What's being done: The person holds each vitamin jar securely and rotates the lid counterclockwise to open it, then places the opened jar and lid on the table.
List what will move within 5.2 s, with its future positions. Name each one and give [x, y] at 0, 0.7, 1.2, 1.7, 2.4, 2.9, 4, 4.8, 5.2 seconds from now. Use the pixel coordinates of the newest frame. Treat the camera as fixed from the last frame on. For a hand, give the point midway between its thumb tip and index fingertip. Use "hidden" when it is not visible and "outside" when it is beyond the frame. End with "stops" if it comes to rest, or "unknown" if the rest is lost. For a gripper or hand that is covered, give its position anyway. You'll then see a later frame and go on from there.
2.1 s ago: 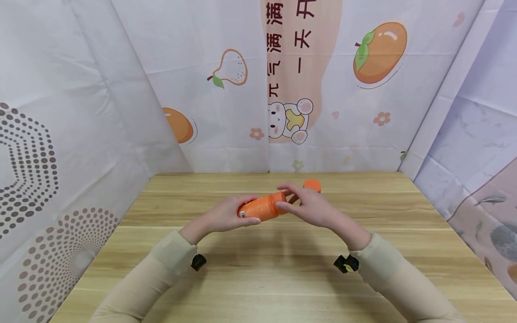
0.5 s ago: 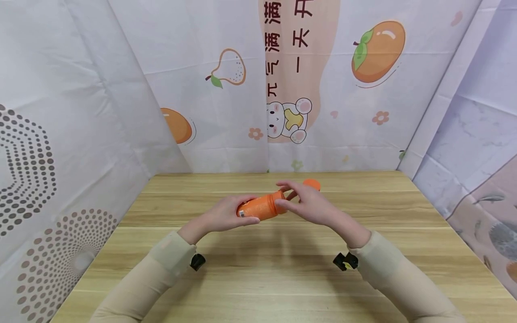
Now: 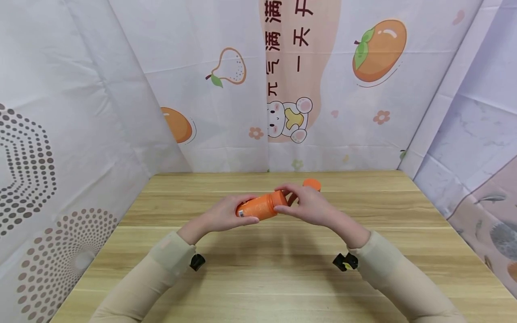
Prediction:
orange vitamin jar: [258, 208] [256, 207] [253, 206] [248, 206] [237, 208] [231, 207] [222, 208] [220, 207] [225, 205]
small orange lid: [279, 200] [281, 199] [281, 199] [283, 199] [281, 199] [273, 201] [268, 206] stops
left hand: [259, 214] [257, 213] [254, 211] [247, 212] [236, 213] [229, 212] [220, 213] [219, 213] [224, 208]
right hand: [273, 203] [274, 202] [275, 203] [277, 202] [277, 203] [268, 204] [264, 208] [265, 207] [267, 203]

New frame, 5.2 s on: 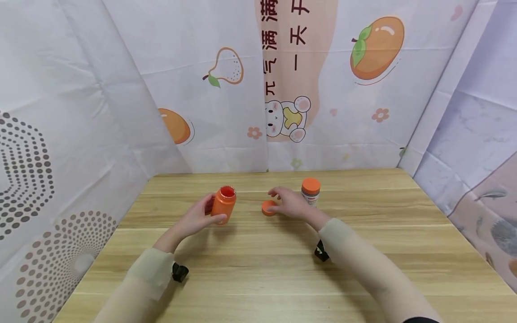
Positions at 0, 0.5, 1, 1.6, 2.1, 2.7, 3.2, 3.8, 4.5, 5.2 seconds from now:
orange vitamin jar: [224, 205] [230, 202] [235, 199] [240, 202] stops
left hand: [223, 208] [230, 203] [234, 199] [241, 200] [243, 204] [243, 204] [239, 195] [260, 190] [289, 190] [305, 192]
right hand: [266, 203] [269, 206] [282, 203] [299, 209] [309, 208] [321, 204] [328, 203] [348, 198] [349, 187] [346, 180]

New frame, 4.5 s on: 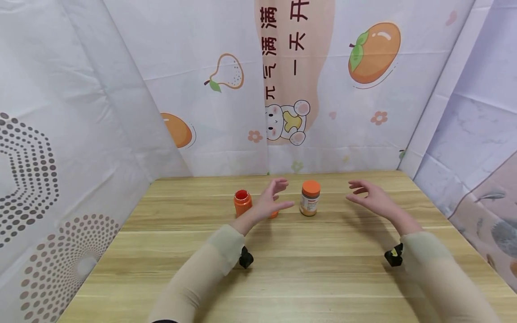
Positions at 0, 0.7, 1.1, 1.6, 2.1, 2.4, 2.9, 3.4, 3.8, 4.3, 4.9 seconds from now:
gray vitamin jar with white label: [309, 204] [309, 204] [310, 202] [305, 203] [296, 201] [291, 200] [284, 201] [275, 206] [276, 208] stops
wide orange lid: [311, 188] [311, 188] [311, 188] [308, 189] [302, 187] [299, 186] [296, 188] [288, 193] [292, 198] [294, 200] [295, 202]
left hand: [289, 192] [306, 194] [312, 197] [308, 198] [299, 196] [296, 196] [287, 202] [278, 207] [280, 211] stops
right hand: [349, 189] [345, 183] [342, 180] [336, 178] [329, 176] [328, 177] [317, 185] [300, 195] [292, 199] [292, 201] [291, 205]

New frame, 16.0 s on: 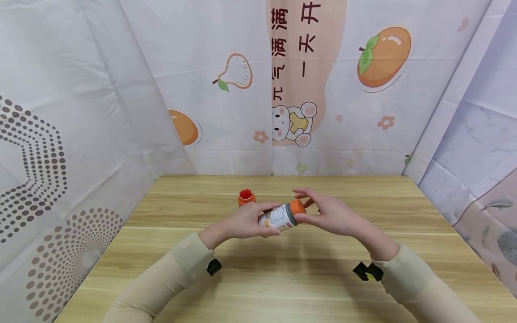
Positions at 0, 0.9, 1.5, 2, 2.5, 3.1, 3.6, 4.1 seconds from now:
right hand: [291, 206] [294, 216] [291, 210] [291, 215] [292, 215] [293, 216] [297, 215] [302, 213]

